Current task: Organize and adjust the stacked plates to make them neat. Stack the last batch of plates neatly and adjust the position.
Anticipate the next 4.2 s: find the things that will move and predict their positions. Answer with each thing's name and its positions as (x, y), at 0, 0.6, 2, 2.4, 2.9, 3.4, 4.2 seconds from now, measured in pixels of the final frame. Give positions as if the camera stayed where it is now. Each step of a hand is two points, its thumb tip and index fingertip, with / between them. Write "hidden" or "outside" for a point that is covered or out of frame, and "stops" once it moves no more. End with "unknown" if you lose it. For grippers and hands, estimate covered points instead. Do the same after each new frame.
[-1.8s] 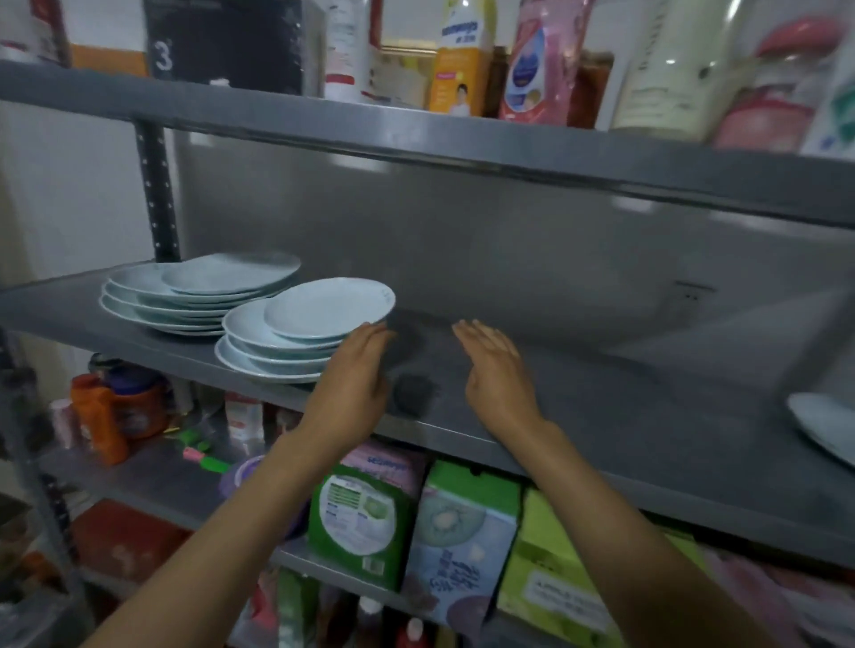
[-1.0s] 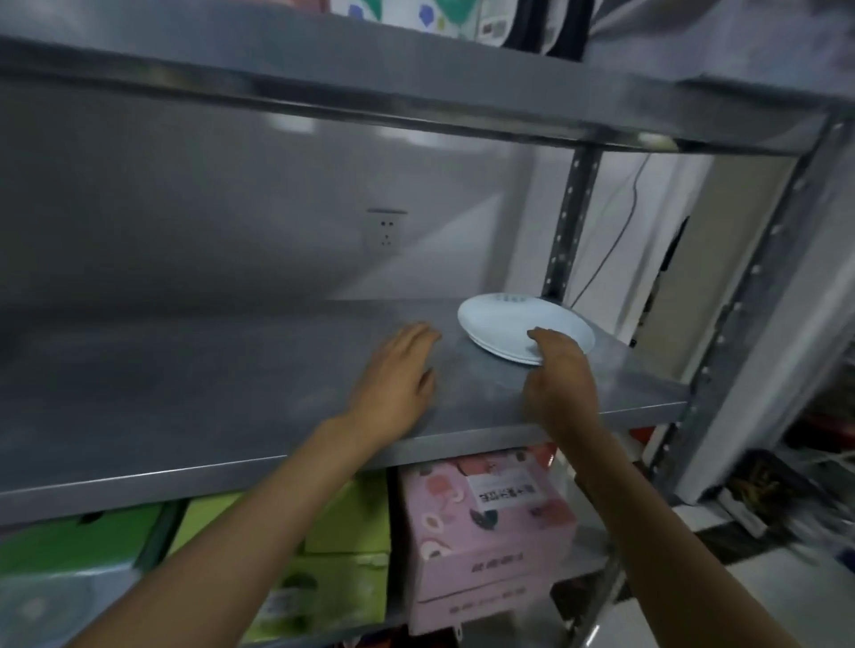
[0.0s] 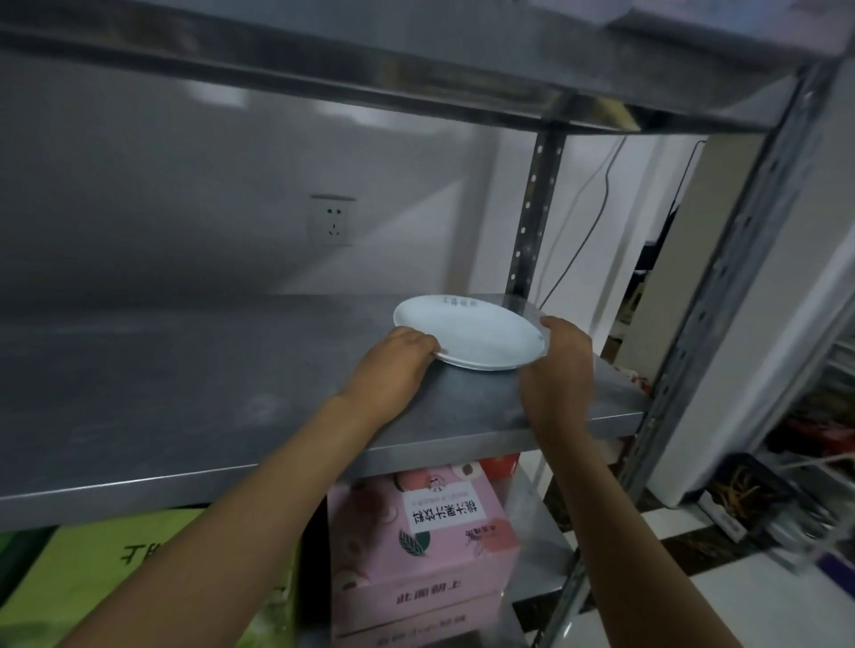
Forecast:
pale blue oval plate: (470, 330) (354, 267) outside outside outside stops
left hand: (429, 352)/(434, 353) (267, 292)/(274, 285) unknown
right hand: (530, 333)/(529, 332) (403, 323)/(387, 263) unknown

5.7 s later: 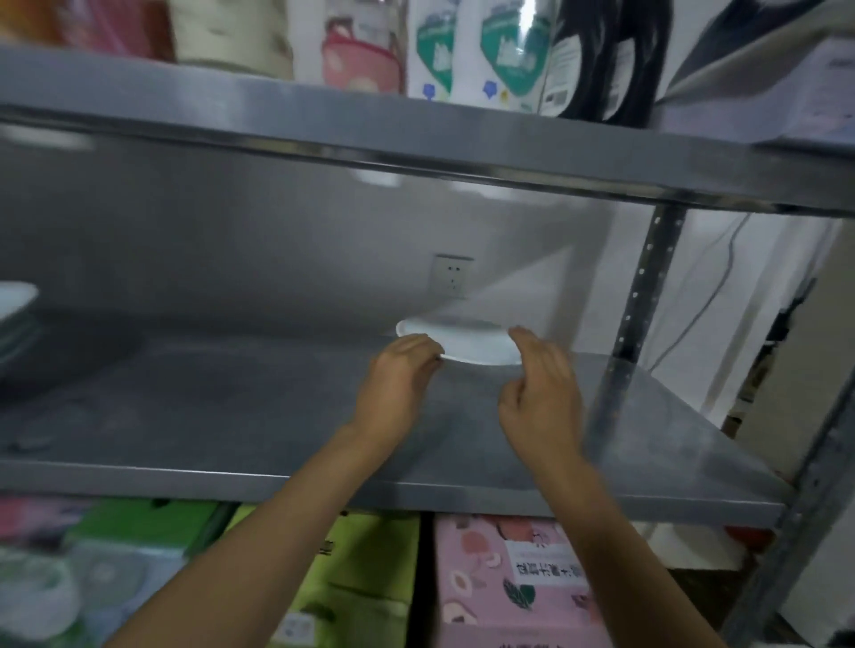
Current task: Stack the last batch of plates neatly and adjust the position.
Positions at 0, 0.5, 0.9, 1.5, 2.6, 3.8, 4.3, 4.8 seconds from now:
pale blue oval plate: (468, 341) (164, 275) outside outside outside stops
left hand: (438, 361)/(440, 363) (85, 318)/(107, 319) outside outside outside outside outside outside
right hand: (521, 386)/(515, 331) (202, 334)/(182, 312) outside outside outside outside outside outside

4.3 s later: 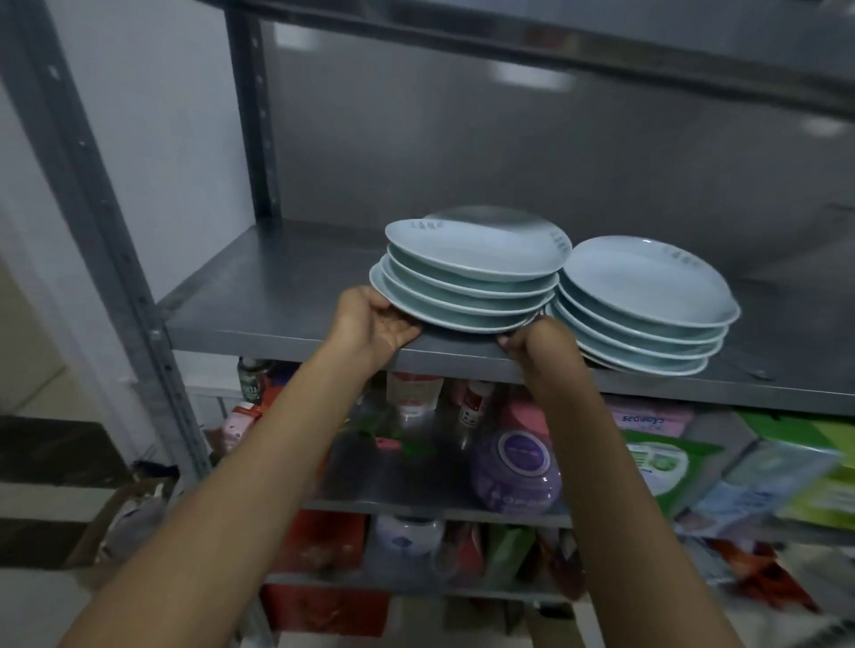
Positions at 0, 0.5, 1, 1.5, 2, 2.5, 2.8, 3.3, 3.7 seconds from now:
pale blue oval plate: (474, 247) (453, 243) (415, 235) (416, 236) (405, 242) stops
stack of pale blue plates: (465, 291) (444, 288) (432, 285) (438, 288) (427, 300) stops
left hand: (388, 308)/(404, 291) (355, 266)/(378, 278) (365, 268)/(374, 265) (344, 246)/(376, 248) (326, 252)/(362, 254) (312, 227)/(355, 245) (314, 211)/(350, 227) (322, 227)/(354, 239) (320, 228)/(350, 237)
right hand: (510, 338)/(510, 321) (472, 363)/(466, 326) (466, 342)/(469, 332) (540, 268)/(505, 273) (517, 287)/(496, 286) (541, 274)/(514, 265) (549, 263)/(518, 258) (536, 272)/(513, 270) (535, 274)/(515, 270)

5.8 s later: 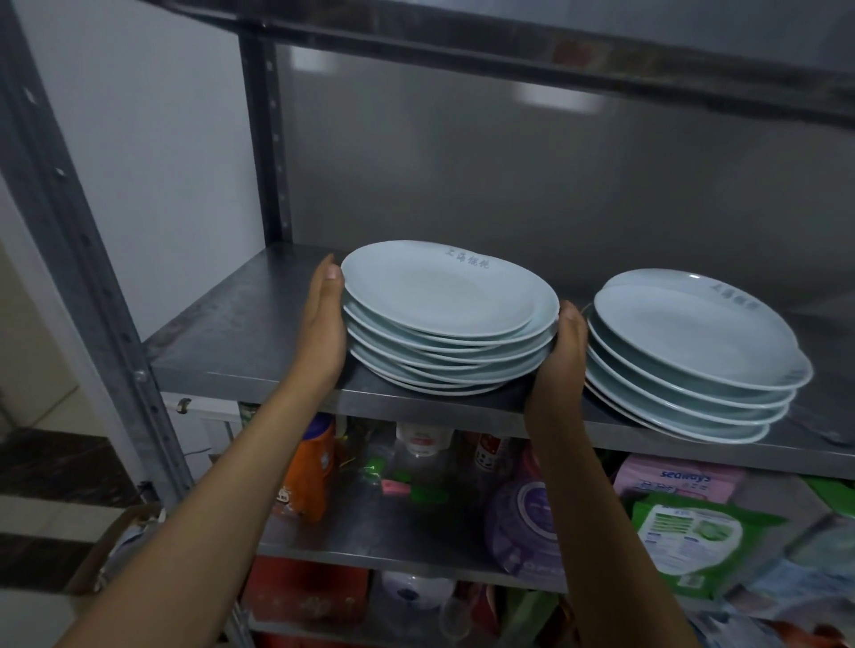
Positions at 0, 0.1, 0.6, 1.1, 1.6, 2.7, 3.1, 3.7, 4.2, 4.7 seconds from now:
pale blue oval plate: (438, 287) (438, 287) (439, 290) (444, 291) (450, 293) (441, 312) stops
stack of pale blue plates: (448, 350) (447, 351) (447, 351) (451, 353) (453, 354) (439, 363) (437, 365) (442, 361) stops
left hand: (329, 267)/(331, 253) (329, 257)/(335, 252) (336, 259)/(354, 269) (346, 263)/(363, 273) (352, 273)/(354, 264) (362, 278)/(359, 270) (362, 287)/(356, 269) (407, 288)/(387, 239) (668, 369)/(658, 306) (741, 446)/(756, 377)
right hand: (559, 306)/(544, 302) (560, 297)/(529, 296) (548, 301)/(516, 294) (551, 299)/(516, 292) (553, 298)/(522, 295) (524, 311)/(525, 297) (522, 316)/(522, 299) (545, 291)/(553, 266) (784, 315)/(789, 275) (812, 316)/(766, 325)

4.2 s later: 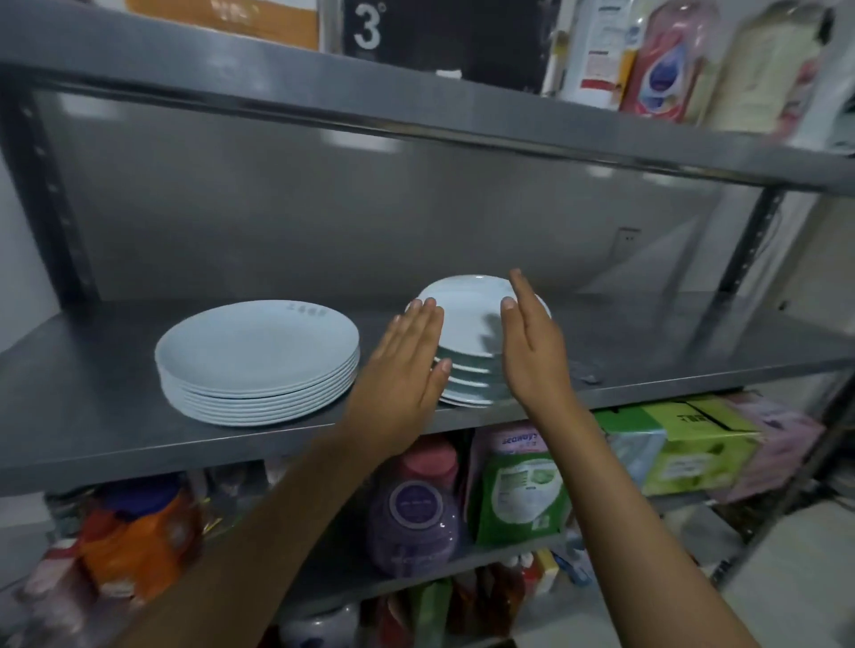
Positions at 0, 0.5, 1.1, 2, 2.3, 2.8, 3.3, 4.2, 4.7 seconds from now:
stack of pale blue plates: (473, 371) (473, 371) (487, 364) (486, 356) (484, 354) (488, 355) (481, 357) (474, 360) (474, 362)
left hand: (445, 354)/(436, 307) (520, 401)/(519, 346) (461, 410)/(460, 343) (429, 335)/(412, 327) (426, 327)/(406, 319) (428, 323)/(388, 312) (413, 319)/(395, 307) (408, 315)/(391, 298) (402, 315)/(386, 300)
right hand: (511, 298)/(515, 269) (554, 295)/(535, 307) (548, 308)/(515, 323) (557, 300)/(517, 299) (548, 308)/(516, 306) (562, 307)/(528, 306) (545, 303)/(506, 300) (519, 307)/(501, 309) (517, 311)/(504, 318)

